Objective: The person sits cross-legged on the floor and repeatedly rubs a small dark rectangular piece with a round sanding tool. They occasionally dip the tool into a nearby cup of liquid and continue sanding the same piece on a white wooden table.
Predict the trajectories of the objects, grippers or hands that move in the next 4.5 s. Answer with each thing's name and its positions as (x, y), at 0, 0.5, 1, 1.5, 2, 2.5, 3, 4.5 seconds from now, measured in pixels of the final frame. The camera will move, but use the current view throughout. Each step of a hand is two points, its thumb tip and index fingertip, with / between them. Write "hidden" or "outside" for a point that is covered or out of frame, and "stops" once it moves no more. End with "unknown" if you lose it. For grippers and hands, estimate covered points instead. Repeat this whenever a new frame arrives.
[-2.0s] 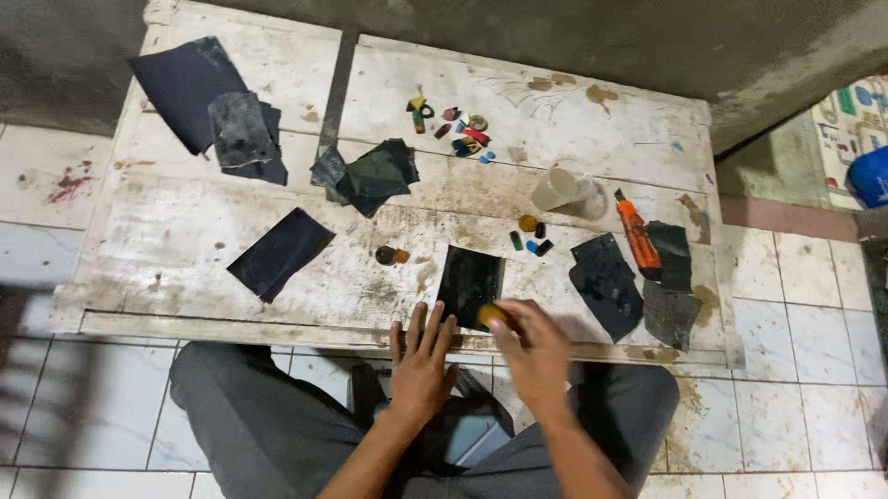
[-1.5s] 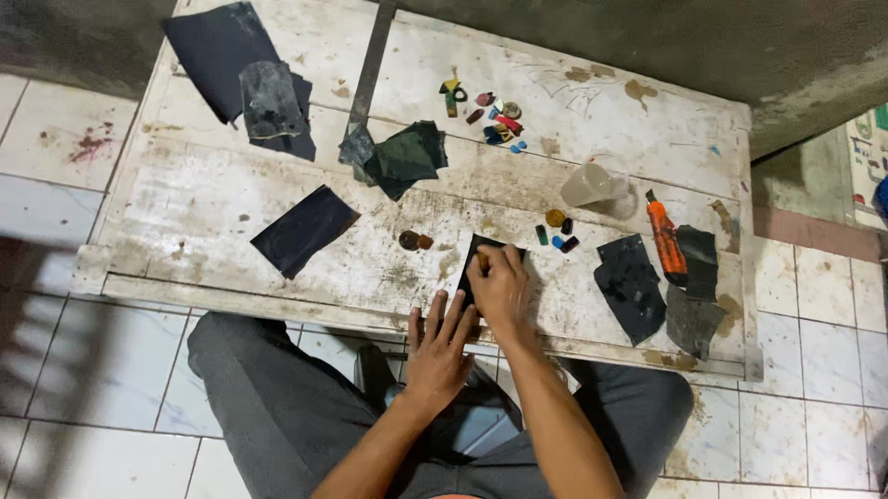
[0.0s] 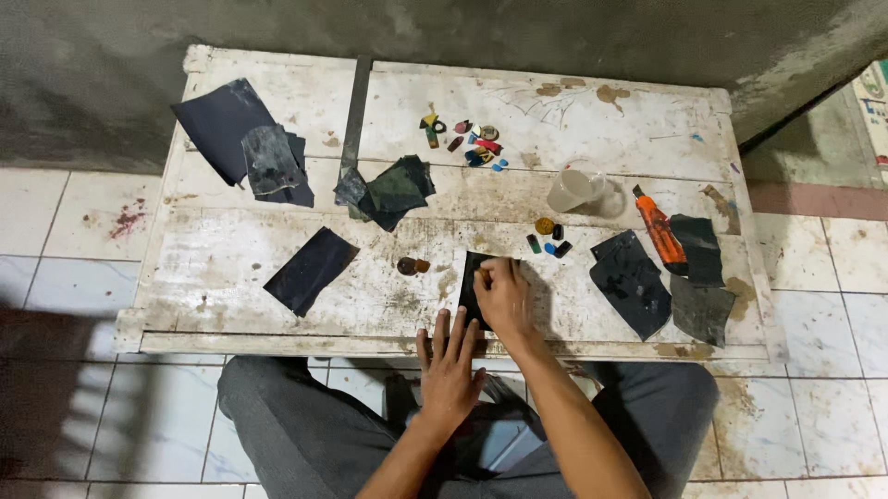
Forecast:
round amber disc with patterned face: (484, 277) (495, 304) (557, 352) (485, 300) (485, 288) (485, 276) (485, 264) hidden
left hand: (481, 368)/(476, 321) (483, 370)/(475, 321) (481, 373)/(474, 325) (483, 367)/(478, 317) (476, 344)/(476, 328) (474, 340)/(463, 322) (466, 339)/(457, 321) (467, 338)/(476, 308)
right hand: (478, 273)/(486, 271) (500, 305)/(496, 295) (564, 358)/(560, 334) (477, 303)/(478, 290) (486, 302)/(482, 291) (479, 282)/(476, 273) (481, 264)/(479, 258) (476, 276)/(475, 274)

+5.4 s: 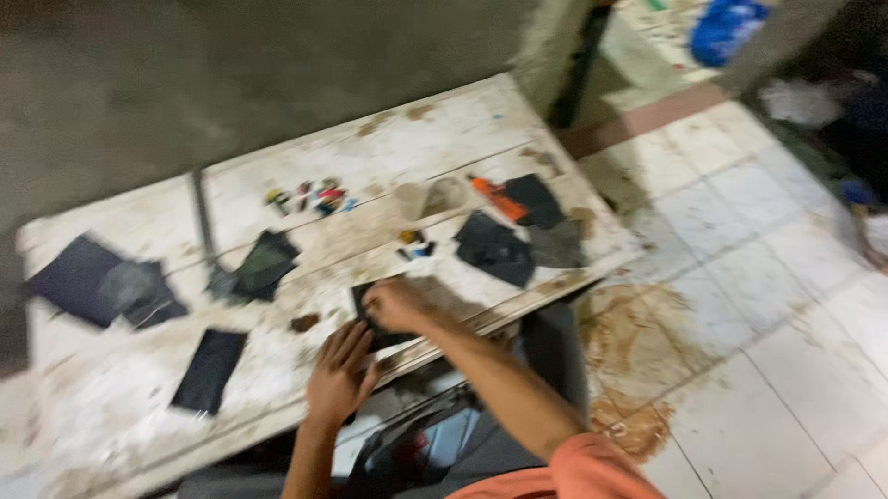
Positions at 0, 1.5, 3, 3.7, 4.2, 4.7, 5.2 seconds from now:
right hand: (373, 308)/(366, 307) (368, 294)/(371, 292) (374, 301)/(375, 297) (381, 323)/(376, 321) (387, 331)/(387, 332) (372, 316)/(372, 315) (367, 299)/(376, 307)

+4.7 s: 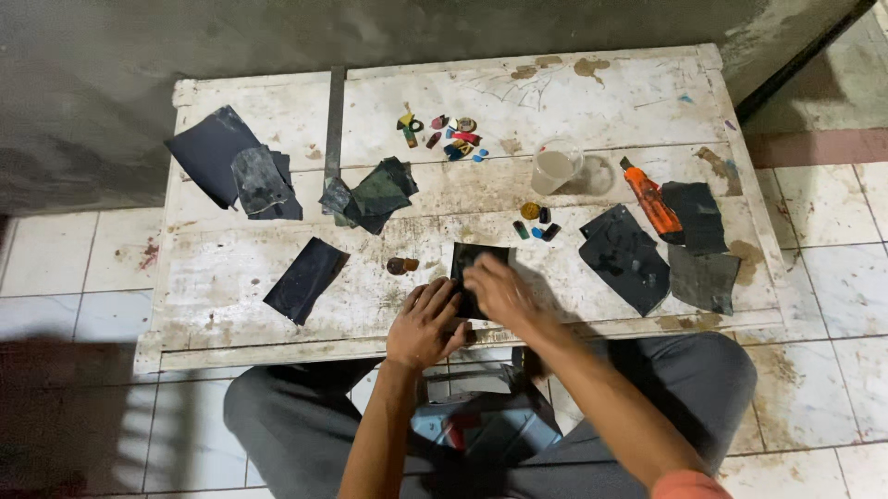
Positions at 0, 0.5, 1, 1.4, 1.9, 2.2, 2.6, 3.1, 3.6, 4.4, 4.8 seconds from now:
round amber disc with patterned face: hidden hidden hidden hidden (469, 269) (484, 291) (483, 263) (479, 263) (475, 251) hidden hidden
left hand: (465, 324)/(460, 298) (466, 326)/(461, 298) (466, 328)/(461, 300) (465, 328)/(460, 299) (462, 329)/(459, 297) (461, 328)/(455, 301) (477, 316)/(464, 299) (479, 374)/(474, 300) (484, 372)/(474, 298) (491, 370)/(489, 303) (490, 369)/(491, 304)
right hand: (467, 283)/(466, 281) (465, 263)/(472, 274) (457, 268)/(462, 265) (472, 305)/(473, 300) (465, 267)/(466, 266) (477, 294)/(478, 286) (478, 266)/(479, 257) (470, 267)/(476, 258) (469, 255)/(471, 247) (475, 294)/(477, 290) (474, 276)/(476, 278)

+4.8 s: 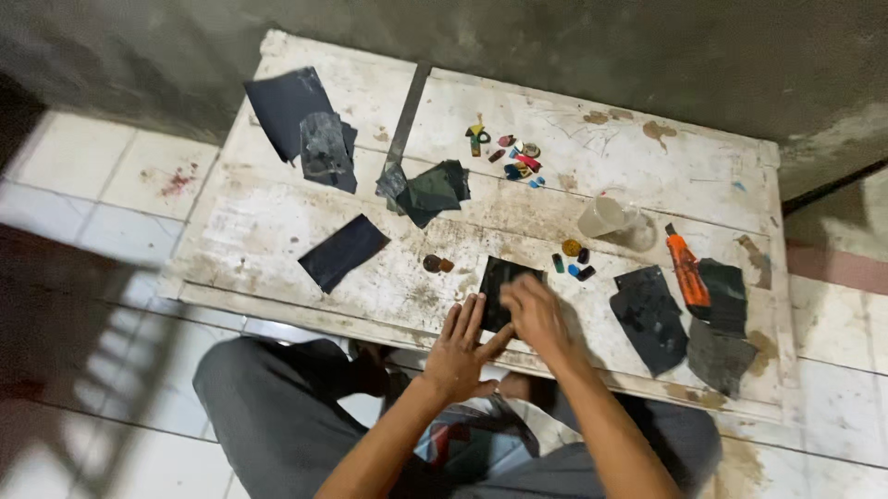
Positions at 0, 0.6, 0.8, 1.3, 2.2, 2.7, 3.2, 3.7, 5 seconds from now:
round amber disc with patterned face: hidden hidden (512, 305) (587, 249) hidden hidden (632, 210) (514, 299) (505, 297)
left hand: (495, 388)/(516, 326) (505, 382)/(514, 339) (505, 377)/(515, 335) (507, 373)/(519, 333) (513, 369)/(518, 328) (511, 367)/(518, 327) (514, 369)/(518, 328) (511, 370)/(516, 333) (518, 382)/(502, 334)
right hand: (504, 295)/(503, 297) (498, 306)/(497, 304) (504, 310)/(504, 296) (595, 259)/(591, 253) (613, 210)/(594, 205) (611, 207)/(594, 208) (642, 225)/(644, 208) (523, 313)/(514, 305) (510, 310)/(506, 304)

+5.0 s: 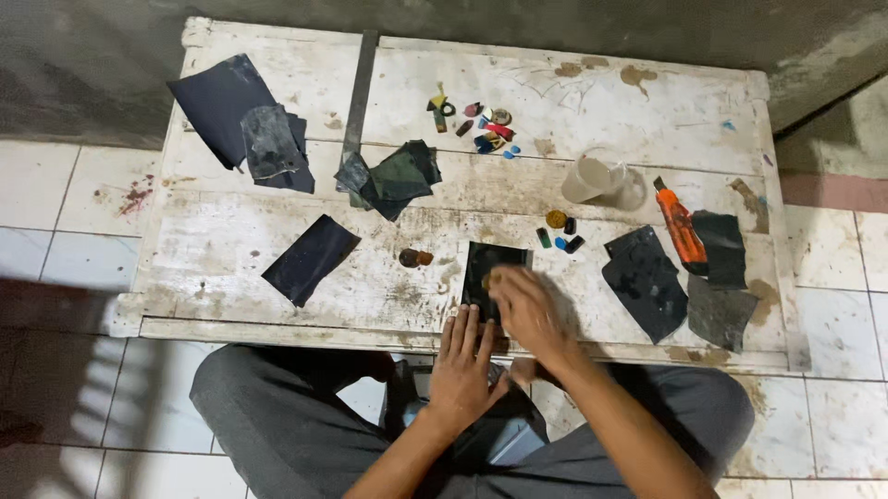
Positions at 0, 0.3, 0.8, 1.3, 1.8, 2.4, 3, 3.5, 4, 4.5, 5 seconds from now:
round amber disc with patterned face: (490, 281) (488, 272) (486, 256) (491, 247) hidden hidden (571, 290) hidden hidden hidden hidden
black rectangular sandpaper sheet: (486, 277) (486, 277) (486, 277) (486, 277) (486, 277) (486, 277) (498, 286) (493, 298) (496, 360) (494, 357) (505, 355)
left hand: (513, 369)/(491, 321) (509, 372)/(491, 323) (511, 369)/(491, 321) (509, 372)/(494, 322) (510, 369)/(488, 320) (504, 369)/(488, 320) (479, 262)/(468, 254) (474, 294)/(472, 294) (477, 376)/(480, 377) (467, 361)/(469, 356) (477, 366)/(484, 341)
right hand: (496, 294)/(492, 288) (499, 287)/(494, 295) (483, 253)/(483, 252) (493, 253)/(496, 257) (495, 269)/(494, 269) (494, 256)/(494, 250) (564, 266)/(560, 271) (517, 282)/(520, 287) (540, 362)/(532, 380) (536, 362)/(523, 347) (532, 386)/(536, 348)

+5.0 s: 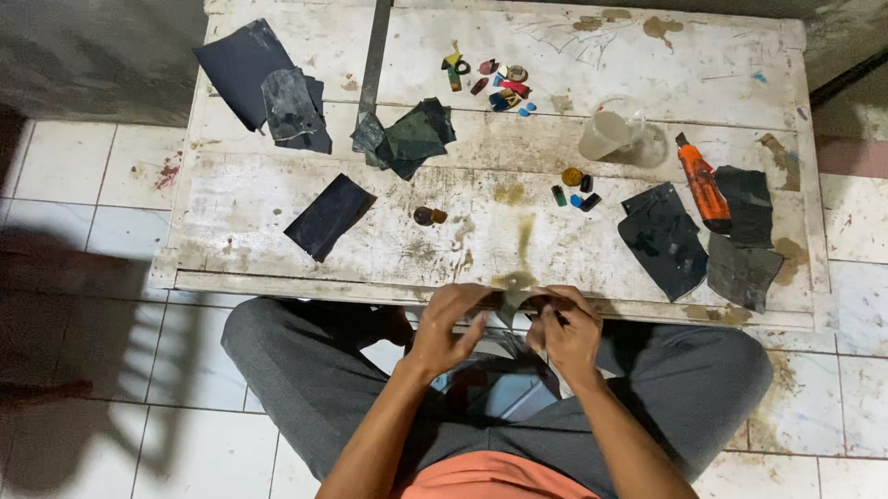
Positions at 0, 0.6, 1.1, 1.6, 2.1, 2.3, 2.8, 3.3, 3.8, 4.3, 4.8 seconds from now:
round amber disc with patterned face: hidden hidden hidden (498, 248) (455, 223) (437, 213) (452, 217) stops
black rectangular sandpaper sheet: (513, 301) (530, 272) (523, 258) (518, 251) stops
round plain amber disc: (572, 176) (572, 176) (572, 176) (572, 176) (572, 176) (572, 176) (569, 175) (572, 173) (599, 232) (540, 258) (535, 258)
left hand: (487, 314)/(493, 290) (486, 291)/(482, 269) (526, 317)/(525, 270) (523, 318)/(519, 273) (526, 316)/(512, 275) (522, 316)/(512, 283) (528, 300)/(521, 266) (536, 304)/(523, 251) (544, 310)/(550, 277) (533, 317)/(546, 279) (532, 319)/(542, 281)
right hand: (539, 333)/(544, 297) (546, 271)/(562, 267) (575, 237)/(586, 219) (502, 252)/(501, 229) (457, 225)/(445, 216) (450, 225)/(444, 210) (571, 190)/(578, 165) (585, 180)/(581, 162) (614, 246)/(605, 211) (545, 240)/(534, 222) (535, 273)/(539, 234)

